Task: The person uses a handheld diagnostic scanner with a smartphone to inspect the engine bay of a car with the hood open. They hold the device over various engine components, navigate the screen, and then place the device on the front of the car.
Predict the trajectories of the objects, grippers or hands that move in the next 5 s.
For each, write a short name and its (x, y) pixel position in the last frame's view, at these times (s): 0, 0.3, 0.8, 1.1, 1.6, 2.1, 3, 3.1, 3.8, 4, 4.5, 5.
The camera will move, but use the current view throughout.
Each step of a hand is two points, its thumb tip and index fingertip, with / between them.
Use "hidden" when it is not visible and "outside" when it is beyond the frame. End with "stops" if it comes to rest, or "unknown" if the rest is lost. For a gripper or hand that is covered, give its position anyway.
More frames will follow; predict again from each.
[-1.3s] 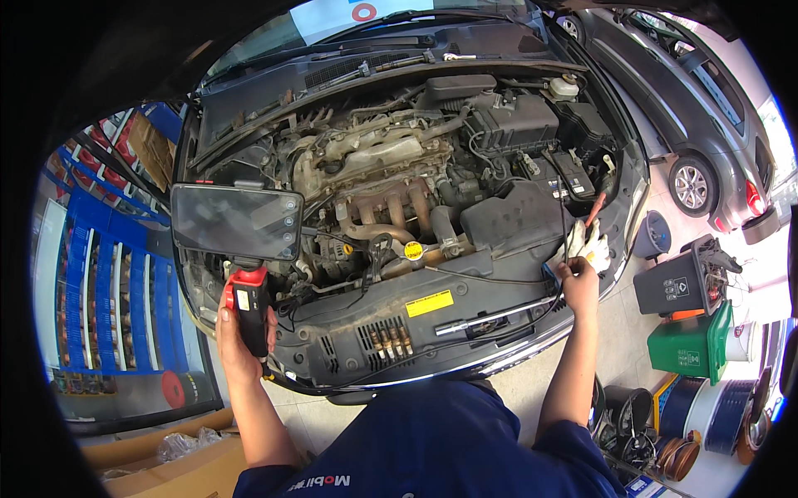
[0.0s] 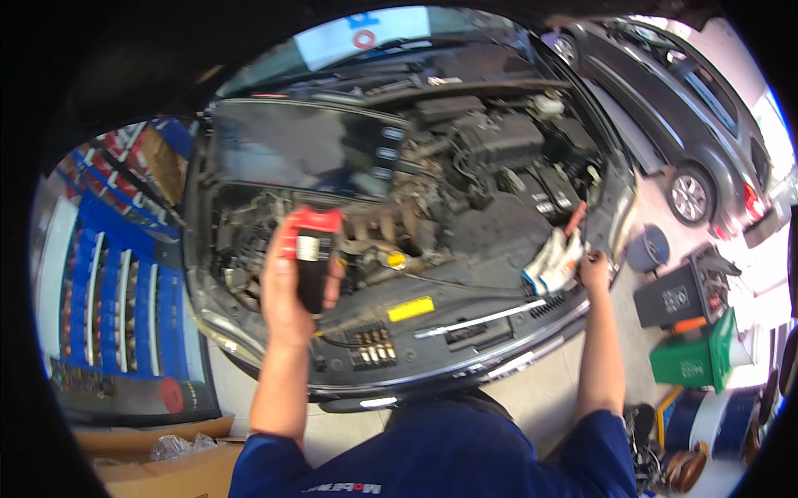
red and black handheld scanner: (313, 258) (370, 241) (554, 223) (517, 251) (495, 268) (494, 266) (487, 261) (487, 261) (487, 261) (487, 261) (487, 261) (493, 260)
black smartphone: (309, 149) (412, 104) (638, 131) (577, 192) (550, 234) (543, 237) stops
left hand: (277, 251)/(303, 208) (344, 232)/(360, 183) (576, 200)/(548, 176) (529, 236)/(515, 223) (507, 256)/(497, 249) (503, 268)/(494, 250) (500, 275)/(493, 233) (500, 273)/(495, 232) (536, 310)/(526, 284) (536, 312)/(525, 286) (534, 303)/(528, 281) (513, 270)/(511, 244)
right hand: (587, 255)/(591, 255) (576, 260)/(581, 256) (566, 263)/(570, 258) (567, 263)/(571, 258) (570, 263)/(575, 258) (573, 265)/(578, 260) (576, 260)/(580, 259) (576, 260)/(580, 259) (540, 262)/(529, 240) (541, 261)/(532, 238) (555, 266)/(563, 243) (526, 279)/(555, 240)

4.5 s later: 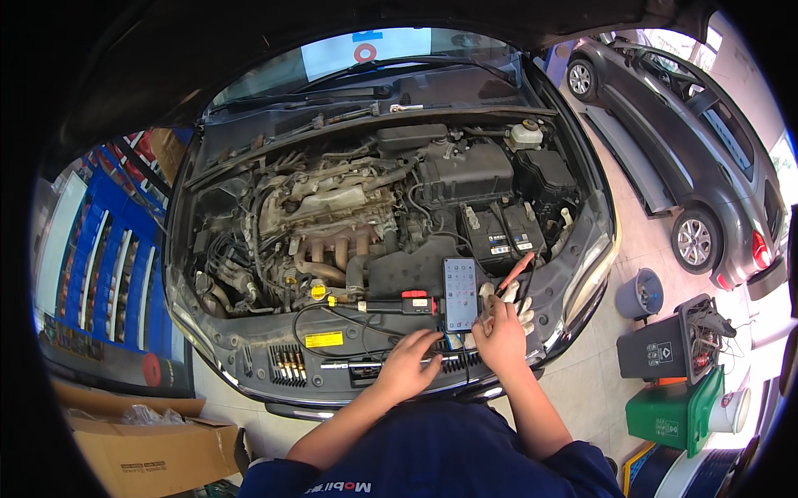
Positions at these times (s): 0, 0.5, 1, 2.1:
red and black handheld scanner: (407, 305) (414, 305) (416, 304) (389, 309)
black smartphone: (460, 294) (460, 292) (460, 292) (428, 303)
left hand: (440, 358)/(439, 335) (428, 319)/(429, 292) (430, 319)/(432, 297) (385, 320)/(426, 298)
right hand: (478, 322)/(494, 297) (444, 330)/(488, 292) (443, 325)/(480, 301) (426, 356)/(460, 333)

